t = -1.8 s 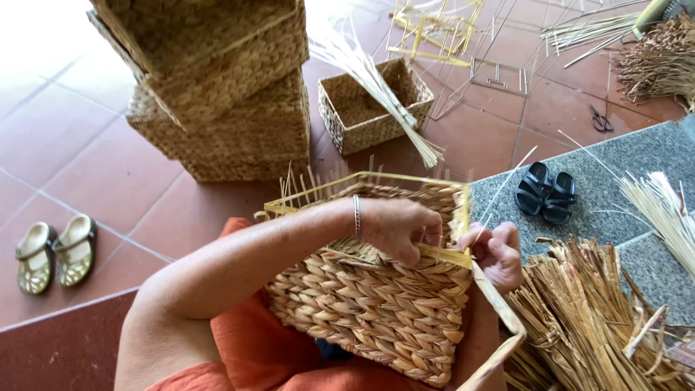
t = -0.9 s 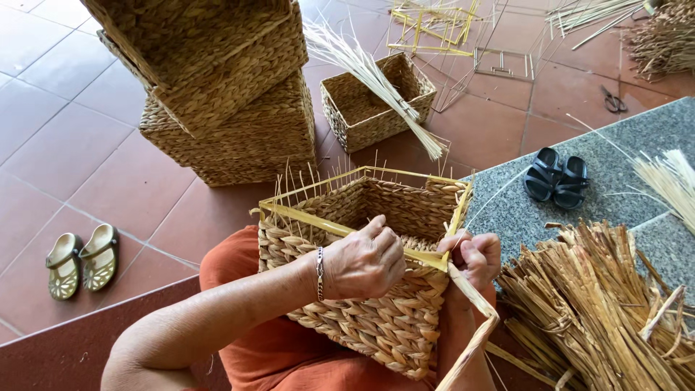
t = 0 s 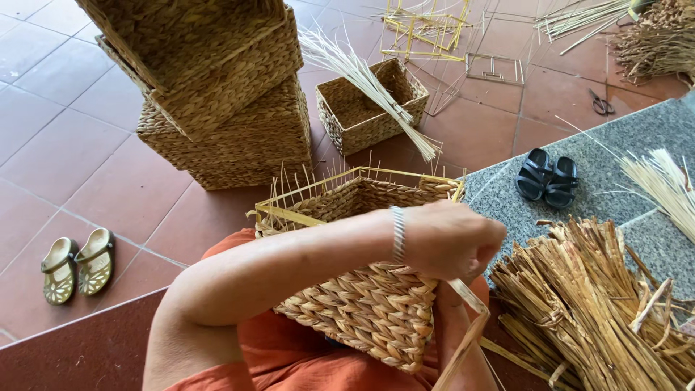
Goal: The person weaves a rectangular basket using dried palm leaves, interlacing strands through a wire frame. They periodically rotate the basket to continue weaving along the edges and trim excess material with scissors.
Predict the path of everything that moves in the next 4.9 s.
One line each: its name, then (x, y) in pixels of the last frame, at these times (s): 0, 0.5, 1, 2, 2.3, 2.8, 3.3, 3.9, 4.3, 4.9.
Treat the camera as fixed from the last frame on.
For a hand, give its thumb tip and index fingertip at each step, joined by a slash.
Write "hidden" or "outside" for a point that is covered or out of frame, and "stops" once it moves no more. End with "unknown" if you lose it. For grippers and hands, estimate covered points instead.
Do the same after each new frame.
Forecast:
unfinished woven basket with yellow wire rim: (358, 266) (357, 262) (350, 261) (343, 259) (343, 264) (342, 263) (347, 262) (344, 259) (351, 259) (358, 257)
dried palm leaf strand: (482, 312) (483, 314) (481, 325) (440, 312) (377, 327) (313, 257) (378, 263) (297, 264) (317, 285) (348, 316)
dried palm leaf strand: (420, 273) (409, 296) (401, 324) (360, 348) (346, 362) (391, 340) (399, 342) (384, 322) (359, 294) hidden
left hand: (474, 261)/(477, 264) (390, 348)/(368, 337) (393, 256)/(393, 249) (399, 307)/(421, 282) (397, 261)/(403, 233) (392, 282)/(405, 262) (367, 267)/(367, 263) (367, 264)/(374, 250) (407, 243)/(409, 229) (368, 249)/(373, 235)
right hand: (453, 234)/(459, 240) (449, 232)/(457, 238) (452, 251)/(444, 243) (439, 283)/(432, 266) (431, 275)/(425, 258) (422, 273)/(419, 259) (429, 257)/(439, 264) (435, 288)/(418, 258) (434, 271)/(428, 251) (417, 270)/(426, 251)

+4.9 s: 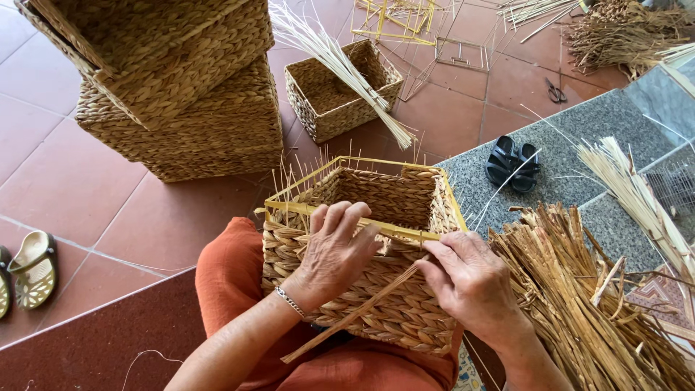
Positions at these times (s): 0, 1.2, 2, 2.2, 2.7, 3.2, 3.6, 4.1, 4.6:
dried palm leaf strand: (353, 313) (402, 222) (401, 288) (401, 289) (407, 259) (366, 220) hidden hidden hidden
dried palm leaf strand: hidden (311, 259) (330, 253) (339, 249) (331, 248) (336, 250) (328, 261) (323, 264) (322, 283)
left hand: (369, 244)/(376, 229) (388, 255)/(386, 241) (393, 224)/(400, 222) (398, 245)/(419, 244) (390, 230)/(391, 233) (349, 205)/(342, 189) (384, 234)/(382, 233) (369, 234)/(359, 238) (353, 232)/(362, 213)
right hand: (421, 263)/(430, 245) (432, 268)/(422, 244) (407, 269)/(404, 253) (409, 271)/(407, 252) (402, 278)/(416, 257) (461, 255)/(484, 233) (441, 269)/(447, 239) (454, 261)/(455, 240) (497, 261)/(495, 256)

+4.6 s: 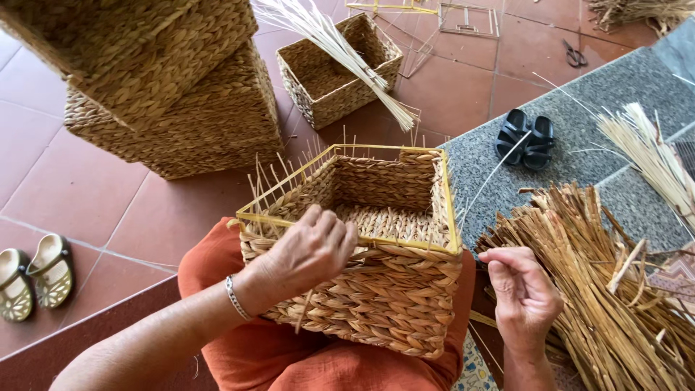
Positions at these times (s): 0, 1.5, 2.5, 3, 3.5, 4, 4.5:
unfinished woven basket with yellow wire rim: (353, 248) (348, 261) (356, 251) stops
dried palm leaf strand: (308, 295) (398, 268) (400, 278) (391, 269) (389, 267) stops
left hand: (339, 239)/(347, 218) (357, 266)/(336, 262) (361, 253)/(389, 220) (387, 203)/(397, 194) (394, 241)/(399, 239) (383, 232)/(388, 234) (388, 237)/(389, 237)
right hand: (495, 263)/(492, 259) (422, 277)/(452, 296) (412, 300)/(428, 293) (397, 288)/(405, 261) (394, 285)/(398, 261) (392, 286)/(397, 261) (392, 286)/(394, 265)

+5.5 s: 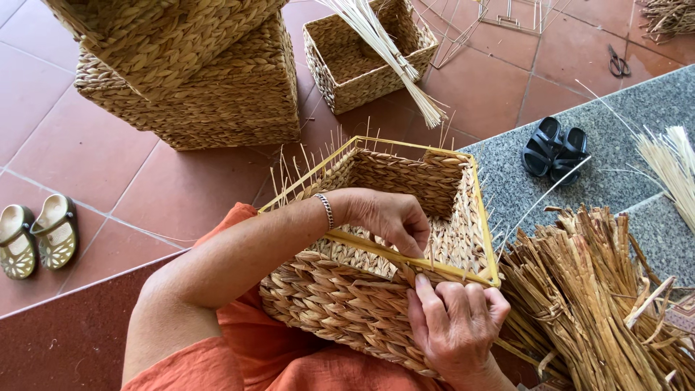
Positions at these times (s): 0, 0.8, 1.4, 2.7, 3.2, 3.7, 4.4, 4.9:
unfinished woven basket with yellow wire rim: (378, 256) (378, 265) (371, 271) (368, 279) (368, 270) (367, 266) (370, 261) (368, 257)
dried palm leaf strand: (408, 276) (423, 322) (419, 334) (450, 311) (460, 338) (454, 311) (459, 299) (450, 300)
left hand: (420, 262)/(414, 261) (412, 282)/(422, 228) (407, 281)/(407, 266) (429, 306)/(432, 275) (416, 286)/(412, 284) (420, 283)/(440, 260) (443, 300)/(449, 277) (439, 285)/(438, 278)
right hand: (410, 293)/(422, 283) (457, 325)/(460, 327) (489, 344)/(492, 332) (469, 297)/(483, 294) (454, 313)/(478, 329) (459, 338)/(480, 327) (475, 300)/(483, 295) (465, 312)/(472, 318)

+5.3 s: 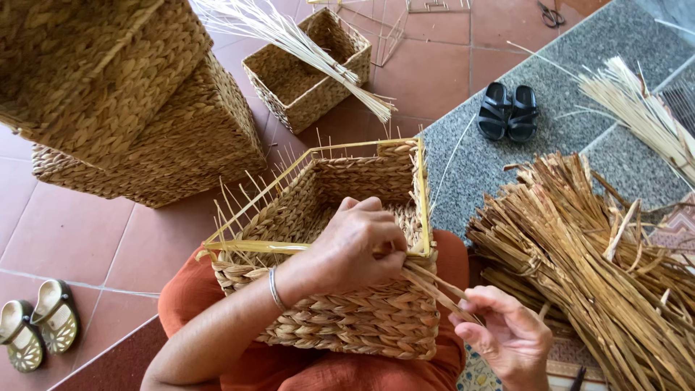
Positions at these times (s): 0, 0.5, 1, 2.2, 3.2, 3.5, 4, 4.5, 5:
unfinished woven basket with yellow wire rim: (331, 252) (330, 252) (327, 257) (335, 245) stops
dried palm leaf strand: (437, 293) (414, 283) (404, 260) hidden hidden hidden hidden hidden hidden
left hand: (396, 254)/(395, 253) (398, 266)/(393, 257) (398, 235)/(418, 246) (391, 234)/(394, 237) (382, 253)/(381, 256) (393, 254)/(391, 255) (398, 240)/(402, 247) (381, 278)/(389, 256) (386, 267)/(378, 266)
right hand: (463, 325)/(472, 295) (444, 292)/(442, 285) (409, 273)/(416, 258) (405, 298)/(414, 286) (405, 273)/(405, 257) (408, 274)/(406, 264) (411, 264)/(413, 254) (453, 259)/(447, 265) (458, 249)/(451, 259)

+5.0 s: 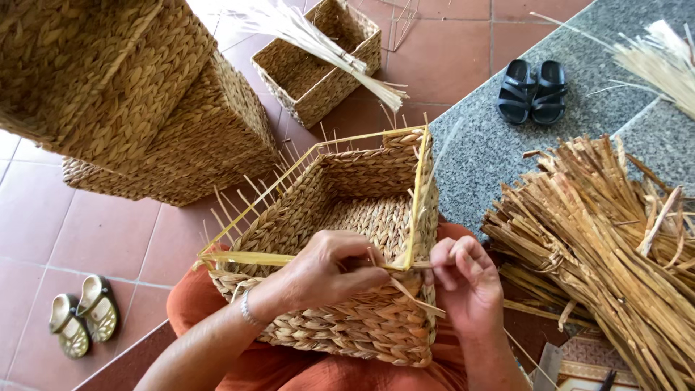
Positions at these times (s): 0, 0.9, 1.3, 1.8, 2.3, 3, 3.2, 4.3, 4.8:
unfinished woven basket with yellow wire rim: (335, 250) (314, 247) (374, 210) (389, 218) (357, 230) (349, 235) (354, 233) (363, 230) (363, 236)
left hand: (384, 277)/(377, 275) (212, 230)/(212, 250) (227, 205)/(245, 217) (253, 227)/(267, 241) (261, 292)/(250, 273) (273, 269)/(269, 264) (270, 267)/(266, 262) (272, 275)/(266, 277) (266, 277)/(262, 272)
right hand: (465, 255)/(458, 265) (424, 173)/(415, 171) (483, 179)/(490, 167) (486, 196)/(502, 190) (432, 205)/(440, 192) (288, 271)/(283, 256) (293, 267)/(286, 251) (406, 278)/(402, 274) (543, 227)/(548, 227)

